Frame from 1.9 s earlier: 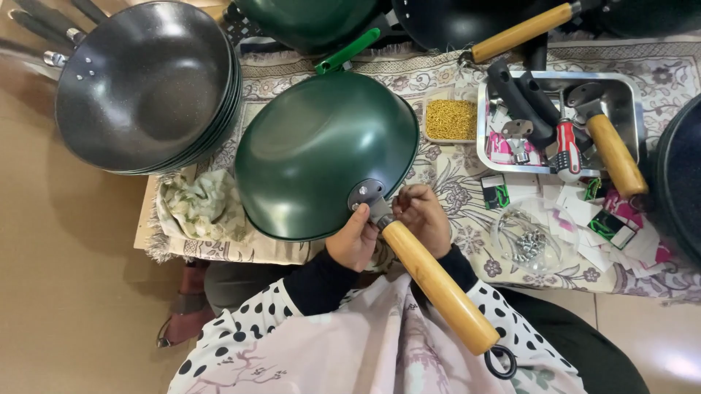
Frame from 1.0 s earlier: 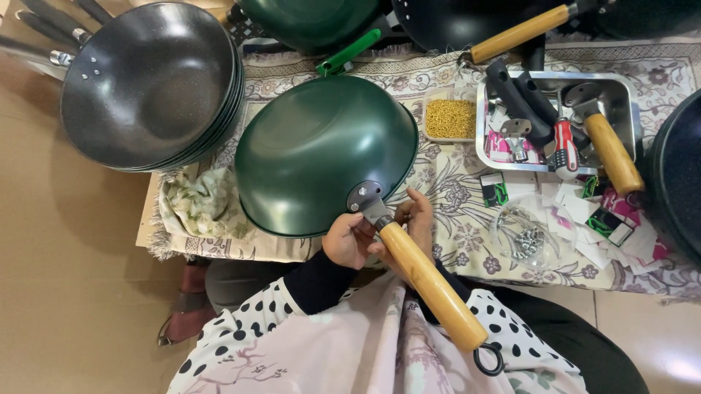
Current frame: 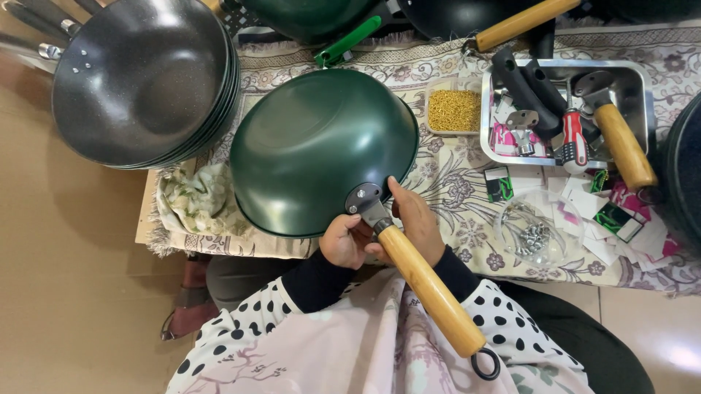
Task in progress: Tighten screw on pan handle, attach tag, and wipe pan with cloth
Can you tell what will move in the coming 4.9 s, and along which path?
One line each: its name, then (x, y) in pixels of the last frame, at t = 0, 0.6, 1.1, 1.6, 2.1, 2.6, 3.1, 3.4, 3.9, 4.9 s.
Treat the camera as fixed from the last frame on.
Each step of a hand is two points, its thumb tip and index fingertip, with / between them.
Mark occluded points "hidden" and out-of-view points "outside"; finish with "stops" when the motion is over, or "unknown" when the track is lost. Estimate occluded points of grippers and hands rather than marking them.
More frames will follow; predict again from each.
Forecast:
left hand: (357, 209)/(370, 225) (355, 208)/(364, 214) (356, 214)/(365, 202) (358, 214)/(369, 205) (360, 209)/(360, 200) (366, 203)/(364, 205) (369, 206)/(364, 206) (365, 204)/(359, 200) (368, 208)/(361, 208) (371, 207)/(363, 196)
right hand: (368, 249)/(392, 179) (434, 203)/(422, 188) (439, 193)/(435, 179) (429, 191)/(431, 187) (372, 194)/(370, 191) (373, 192)/(370, 184) (373, 188)/(367, 178) (373, 187)/(365, 176) stops

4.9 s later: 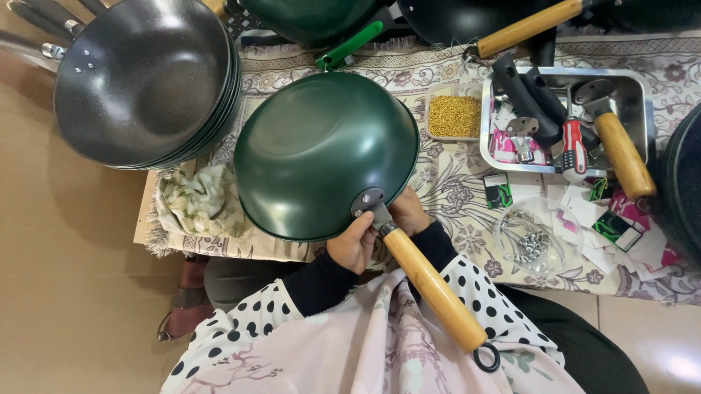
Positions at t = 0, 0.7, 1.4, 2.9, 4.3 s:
left hand: (371, 209)/(363, 198) (389, 210)/(377, 203) (384, 205)/(375, 194) (388, 200)/(382, 188) (407, 188)/(391, 168)
right hand: (377, 189)/(365, 173) (402, 210)/(393, 197) (548, 216)/(542, 208) (523, 241)/(530, 234) (433, 259)/(429, 252)

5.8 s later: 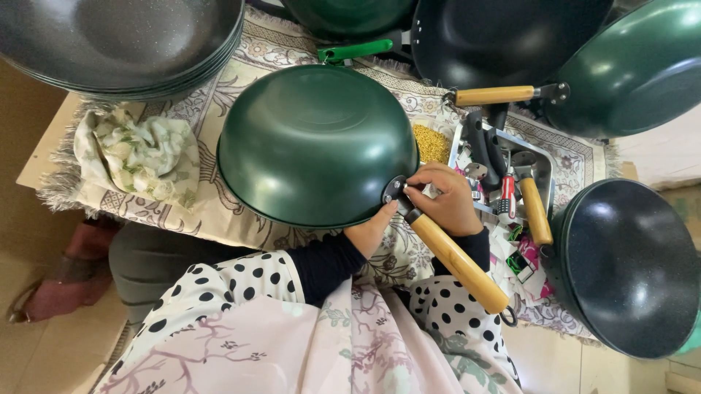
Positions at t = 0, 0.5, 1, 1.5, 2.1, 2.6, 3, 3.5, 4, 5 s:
small silver screw: (405, 185) (403, 184) (405, 184) (402, 186) (399, 188) (398, 189) (401, 187) (398, 187) (396, 188) (391, 192)
left hand: (396, 198)/(382, 176) (396, 198)/(381, 174) (394, 197)/(377, 171) (391, 197)/(370, 172) (386, 199)/(366, 175) (388, 198)/(369, 174) (392, 197)/(372, 172) (389, 199)/(369, 175) stops

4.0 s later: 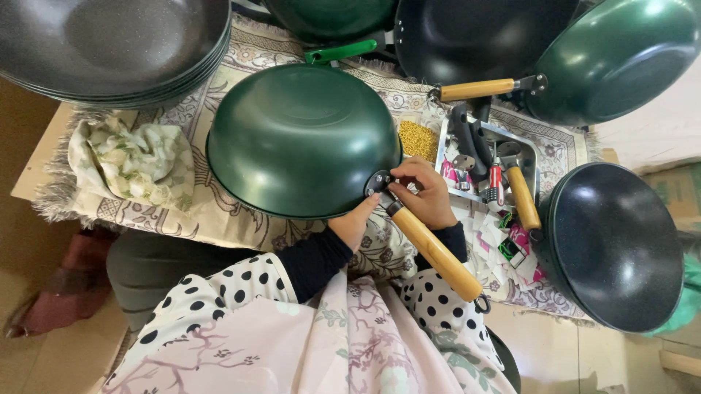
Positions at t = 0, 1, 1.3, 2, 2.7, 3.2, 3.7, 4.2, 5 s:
green pan with wooden handle: (305, 143) (305, 145) (305, 147) (306, 147) (311, 148) (313, 148) (312, 147) (312, 150) (317, 151)
small silver screw: (388, 180) (383, 183) (383, 184) (384, 187) (385, 190) (387, 191) (385, 192) (387, 194) hidden
right hand: (387, 185)/(393, 172) (383, 182)/(387, 178) (385, 186)/(385, 181) (384, 189)/(387, 183) (385, 191)/(389, 185) (387, 193)/(390, 187) (386, 193)/(389, 188) (387, 196)/(390, 188) (399, 233)/(408, 211)

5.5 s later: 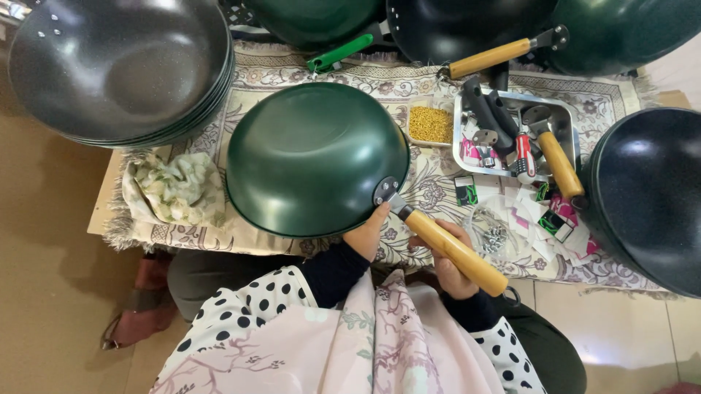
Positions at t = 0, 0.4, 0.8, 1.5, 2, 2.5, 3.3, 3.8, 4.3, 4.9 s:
left hand: (386, 201)/(362, 177) (394, 210)/(403, 206) (403, 214)/(406, 199) (389, 207)/(402, 204) (384, 203)/(399, 204) (385, 201)/(406, 209) (419, 234)/(426, 222) (428, 224)/(439, 206) (402, 223)/(412, 209) (398, 228)/(409, 213)
right hand: (442, 263)/(441, 220) (465, 227)/(460, 205) (476, 213)/(463, 194) (475, 218)/(452, 202) (456, 221)/(435, 212) (427, 227)/(409, 220) (521, 202)/(524, 191) (467, 131)/(462, 134) (437, 121)/(442, 118) (444, 112)/(445, 109)

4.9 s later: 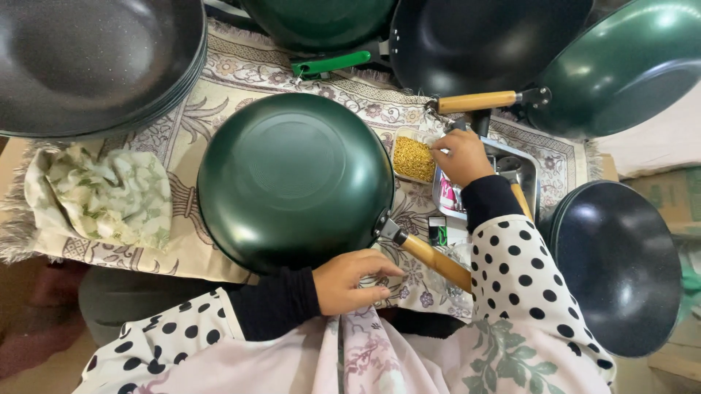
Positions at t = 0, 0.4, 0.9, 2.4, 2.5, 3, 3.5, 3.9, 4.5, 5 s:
short metal tag chain: hidden (458, 158) (460, 202) (482, 268) (486, 259) (448, 150) hidden hidden hidden hidden
short gold tag chain: hidden hidden hidden hidden hidden hidden hidden hidden (469, 166) (457, 247)
left hand: (391, 290)/(402, 274) (392, 284)/(401, 269) (418, 244)/(428, 211) (429, 272)/(445, 269) (419, 292)/(429, 277) (373, 302)/(382, 293) (367, 294)/(378, 289) (368, 294)/(380, 289) (380, 286)/(389, 280) (436, 260)/(451, 236)
right hand: (433, 152)/(434, 149) (462, 155)/(461, 151) (478, 219)/(477, 218) (495, 264)/(494, 262) (498, 259)/(498, 256) (456, 152)/(455, 148) (420, 156)/(424, 156) (435, 152)/(430, 153) (484, 164)/(485, 159) (456, 250)/(456, 247)

